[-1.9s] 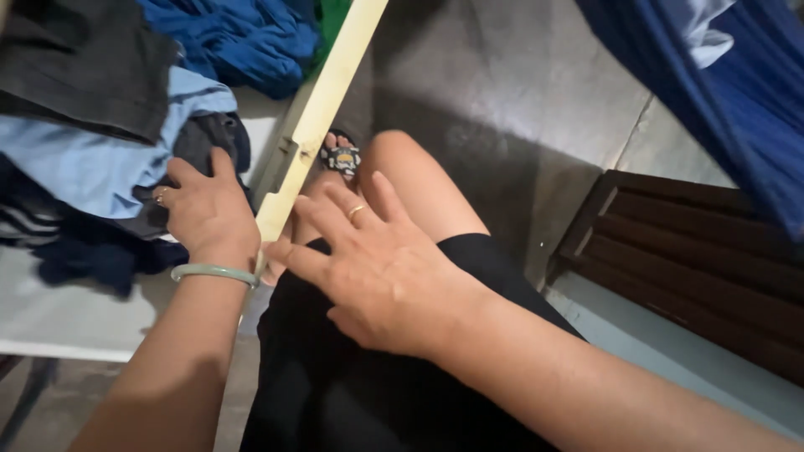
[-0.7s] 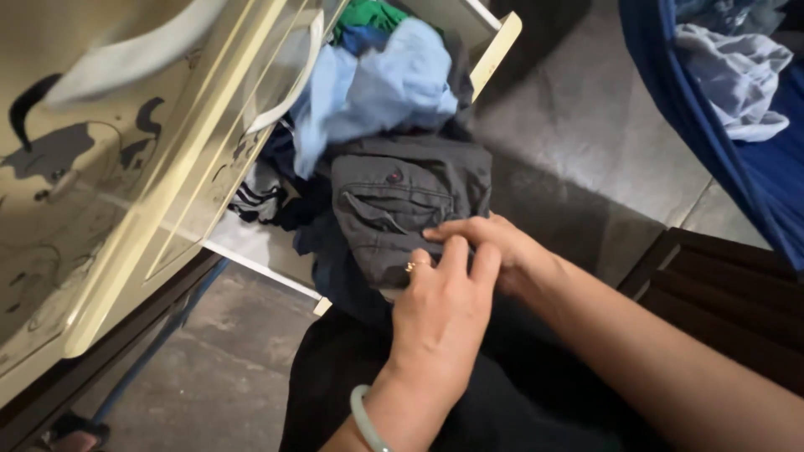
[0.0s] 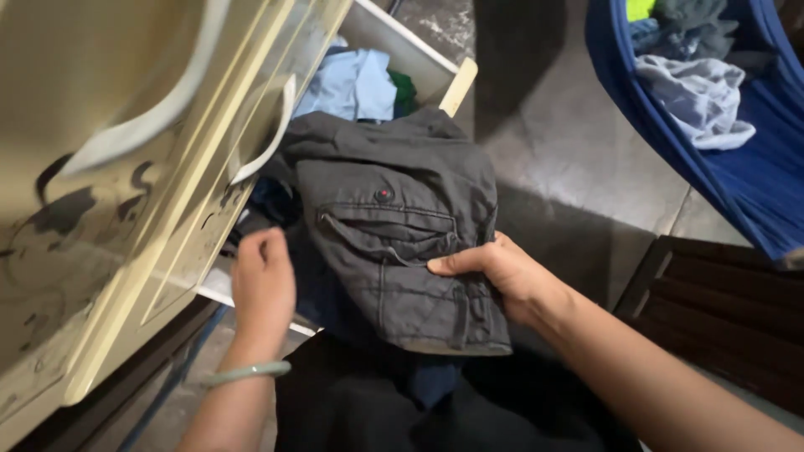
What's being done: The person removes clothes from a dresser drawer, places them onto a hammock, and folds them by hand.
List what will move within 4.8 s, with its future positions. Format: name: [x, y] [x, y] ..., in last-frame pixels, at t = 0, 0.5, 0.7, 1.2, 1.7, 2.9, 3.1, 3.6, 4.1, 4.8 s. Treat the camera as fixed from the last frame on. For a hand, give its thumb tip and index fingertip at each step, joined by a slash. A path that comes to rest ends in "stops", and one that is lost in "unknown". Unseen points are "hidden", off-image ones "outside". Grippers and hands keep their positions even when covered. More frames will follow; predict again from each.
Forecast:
dark grey shorts bunched with a navy garment: [396, 226] [370, 212] [373, 208] [373, 211] [382, 206] [661, 82] stops
left hand: [274, 227]/[271, 230] [307, 203]/[323, 204] [320, 172]/[326, 169] [336, 175]/[332, 159] [347, 187]/[342, 161] [646, 8]/outside [645, 17]/outside [631, 64]/[660, 0] [581, 149]/[593, 85] [502, 187]/[482, 136]
right hand: [436, 266]/[425, 241] [529, 282]/[478, 215] [546, 291]/[496, 233] [535, 285]/[491, 233] [550, 280]/[502, 223] [687, 138]/[767, 136] [674, 102]/[753, 75] [665, 107]/[732, 30] [616, 198]/[658, 111] [552, 238]/[544, 148]

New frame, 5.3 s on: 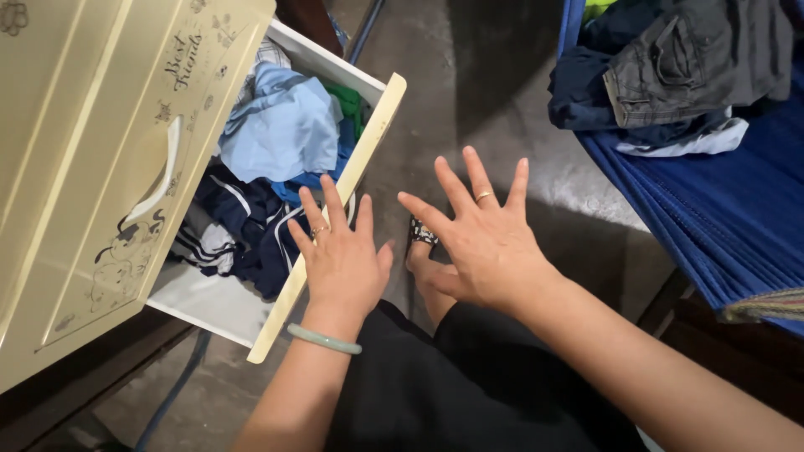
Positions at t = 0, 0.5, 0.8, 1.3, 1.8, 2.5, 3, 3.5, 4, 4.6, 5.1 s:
light blue shirt bunched with navy striped pants: [283, 129] [283, 129] [283, 129] [283, 129] [283, 129] [283, 129] [283, 129] [283, 129] [305, 150] [308, 161] [308, 161]
left hand: [390, 249]/[363, 194] [345, 275]/[322, 223] [324, 272]/[303, 219] [298, 271]/[280, 222] [285, 266]/[277, 212] [312, 220]/[295, 164] [338, 180]/[320, 132] [343, 165]/[331, 107] [354, 204]/[352, 180] [339, 131]/[314, 81] [322, 139]/[303, 86]
right hand: [429, 275]/[405, 198] [381, 319]/[333, 231] [355, 319]/[304, 233] [321, 317]/[272, 228] [293, 312]/[256, 226] [335, 284]/[293, 187] [369, 232]/[330, 153] [393, 210]/[358, 138] [396, 208]/[381, 137] [367, 211]/[343, 143] [368, 196]/[353, 138]

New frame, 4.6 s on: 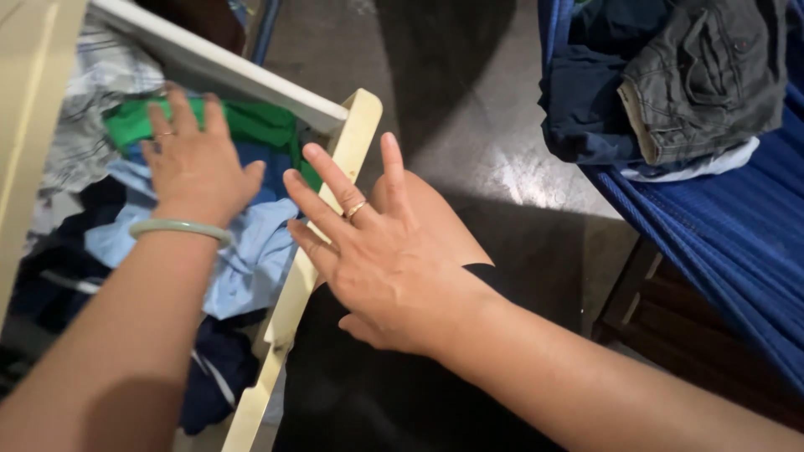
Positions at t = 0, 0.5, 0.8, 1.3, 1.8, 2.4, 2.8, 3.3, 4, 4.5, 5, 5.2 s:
bunch of bright blue and green clothes: [258, 151] [258, 151] [258, 151] [279, 223] [295, 267] hidden outside outside [673, 248] outside [750, 162] [750, 162]
left hand: [259, 168]/[205, 95] [230, 173]/[183, 95] [249, 187]/[194, 105] [266, 251]/[236, 238] [281, 287]/[216, 283] [203, 426]/[253, 336] outside/[197, 395] outside/[212, 296] [648, 257]/[495, 136] outside/[768, 126] [699, 261]/[611, 154] [597, 277]/[522, 180]
right hand: [352, 323]/[294, 221] [344, 291]/[302, 202] [358, 285]/[320, 210] [399, 342]/[353, 239] [435, 400]/[381, 301] outside/[441, 248] [567, 415]/[400, 341] outside/[414, 397] [800, 290]/[680, 248] outside [765, 187]/[653, 177] [694, 217]/[594, 194]

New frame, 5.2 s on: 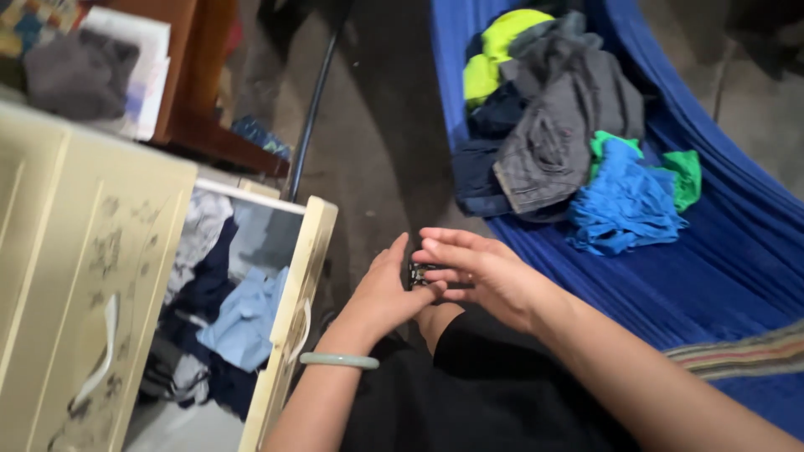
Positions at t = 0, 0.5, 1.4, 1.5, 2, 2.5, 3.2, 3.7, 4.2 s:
left hand: [440, 288]/[402, 232] [365, 346]/[326, 299] [272, 421]/[243, 380] [272, 429]/[243, 385] [272, 432]/[248, 390] [268, 410]/[239, 371] [290, 379]/[258, 350] [292, 349]/[264, 335] [267, 330]/[236, 358]
right hand: [435, 244]/[422, 236] [331, 325]/[328, 303] outside/[220, 421] outside/[213, 424] outside/[207, 440] outside/[205, 419] outside/[229, 392] [262, 446]/[240, 374] [257, 422]/[235, 364]

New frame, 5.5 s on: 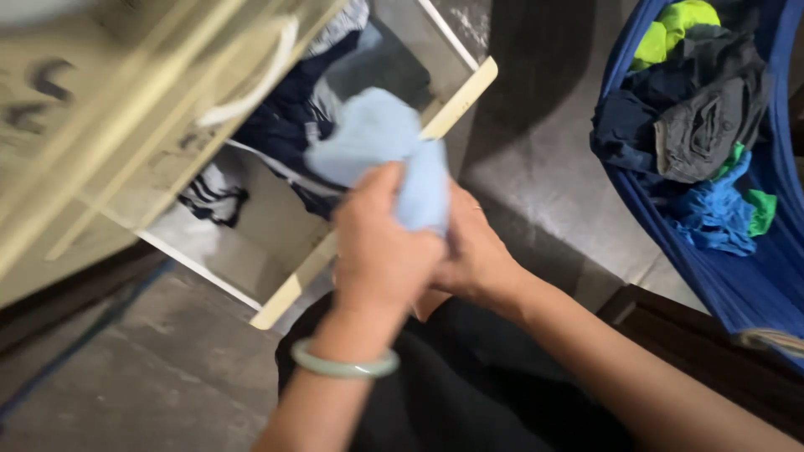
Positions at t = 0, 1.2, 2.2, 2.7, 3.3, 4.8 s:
light blue shirt bunched with navy striped pants: [377, 157] [491, 262] [629, 236] outside [709, 195] [709, 195]
left hand: [420, 219]/[416, 174] [397, 272]/[424, 264] [580, 168]/[579, 151] [644, 168]/[604, 164] [611, 161]/[573, 153] [355, 236]/[335, 221]
right hand: [399, 263]/[422, 160] [586, 246]/[541, 229] [729, 239]/[676, 214] outside [719, 208]/[695, 208] [447, 243]/[422, 227]

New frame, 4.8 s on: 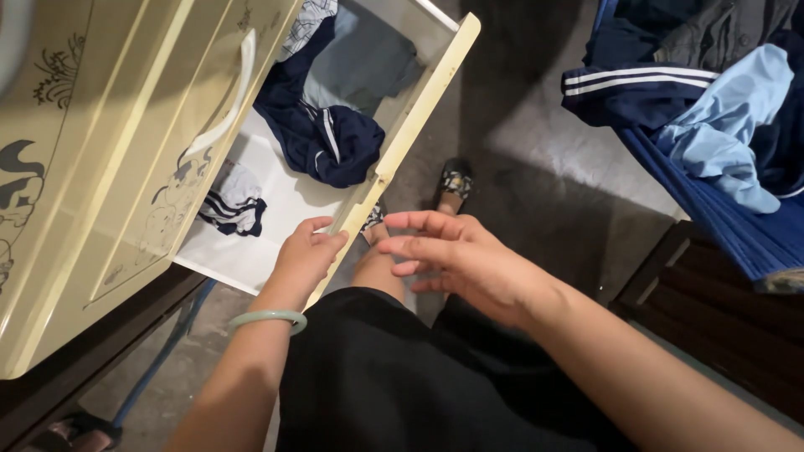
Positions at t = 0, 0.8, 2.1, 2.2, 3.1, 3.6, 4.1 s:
navy shorts with white stripes: [320, 132] [320, 132] [320, 132] [320, 132] [376, 123] [400, 145] [430, 293]
left hand: [344, 235]/[328, 222] [337, 218]/[305, 185] [329, 158]/[334, 176] [322, 157]/[329, 175] [328, 177]/[369, 159] [288, 176]/[306, 178] [371, 220]/[380, 202]
right hand: [403, 242]/[388, 225] [390, 258]/[356, 189] [416, 204]/[383, 171] [416, 203]/[385, 174] [400, 204]/[410, 72] [426, 178]/[415, 155] [479, 284]/[443, 275]

